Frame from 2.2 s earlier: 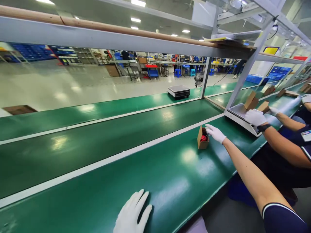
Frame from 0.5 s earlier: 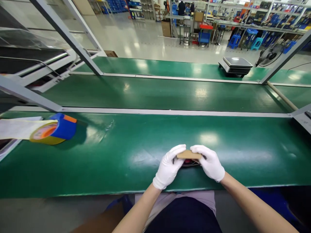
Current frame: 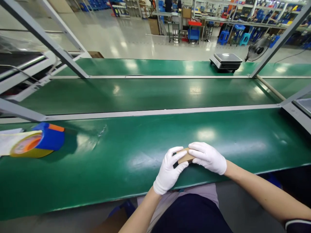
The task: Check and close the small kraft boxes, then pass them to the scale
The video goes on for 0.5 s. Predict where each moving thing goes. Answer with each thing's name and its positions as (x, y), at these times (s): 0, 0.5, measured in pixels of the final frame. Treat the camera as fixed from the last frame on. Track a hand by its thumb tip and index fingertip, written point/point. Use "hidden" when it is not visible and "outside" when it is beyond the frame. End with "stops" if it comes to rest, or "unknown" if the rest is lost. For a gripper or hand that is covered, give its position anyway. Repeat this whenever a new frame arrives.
left hand: (185, 163)/(186, 153) (185, 166)/(190, 158)

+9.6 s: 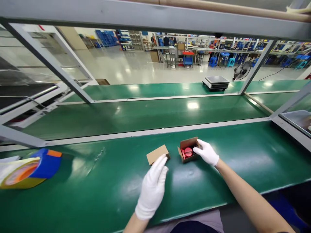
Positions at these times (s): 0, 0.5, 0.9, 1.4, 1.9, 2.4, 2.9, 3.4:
small kraft box: (189, 151) (186, 164) (185, 169) (185, 167) (169, 166) (159, 160) stops
small kraft box: hidden (251, 141) (251, 141) (251, 141) (258, 139) (230, 156) (182, 177) (178, 181)
left hand: (165, 167)/(166, 155) (182, 163)/(177, 150) (183, 178)/(183, 167) (185, 176)/(189, 166) (167, 175)/(169, 169) (188, 185)/(187, 168) (179, 175)/(178, 163) (180, 186)/(181, 176)
right hand: (193, 147)/(193, 147) (188, 160)/(187, 159) (195, 174)/(188, 160) (195, 176)/(188, 163) (249, 142)/(255, 131) (237, 149)/(233, 148) (187, 171)/(186, 167) (190, 181)/(182, 173)

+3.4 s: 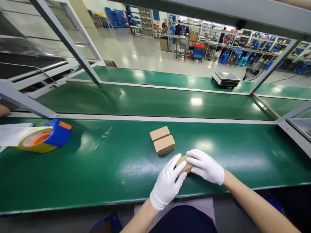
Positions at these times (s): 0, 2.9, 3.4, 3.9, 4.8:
small kraft box: (185, 164) (166, 142) stops
small kraft box: hidden hidden (265, 141) (225, 156) (187, 170)

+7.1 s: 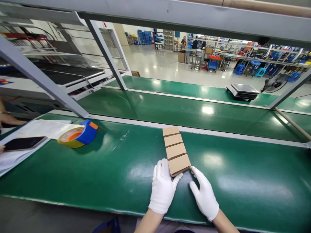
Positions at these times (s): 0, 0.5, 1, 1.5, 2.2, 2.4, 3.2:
small kraft box: hidden (304, 161) (304, 161) (269, 178) (213, 185) (211, 185) (214, 192)
left hand: (180, 173)/(167, 159) (173, 184)/(166, 172) unknown
right hand: (193, 182)/(191, 168) (193, 182)/(190, 169) outside (276, 169)/(270, 163) (211, 183)/(205, 176) (207, 184)/(203, 178) (214, 204)/(208, 182)

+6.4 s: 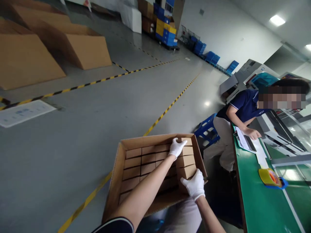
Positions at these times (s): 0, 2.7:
small kraft box: (187, 171) (191, 166)
right hand: (183, 177)/(194, 170) outside

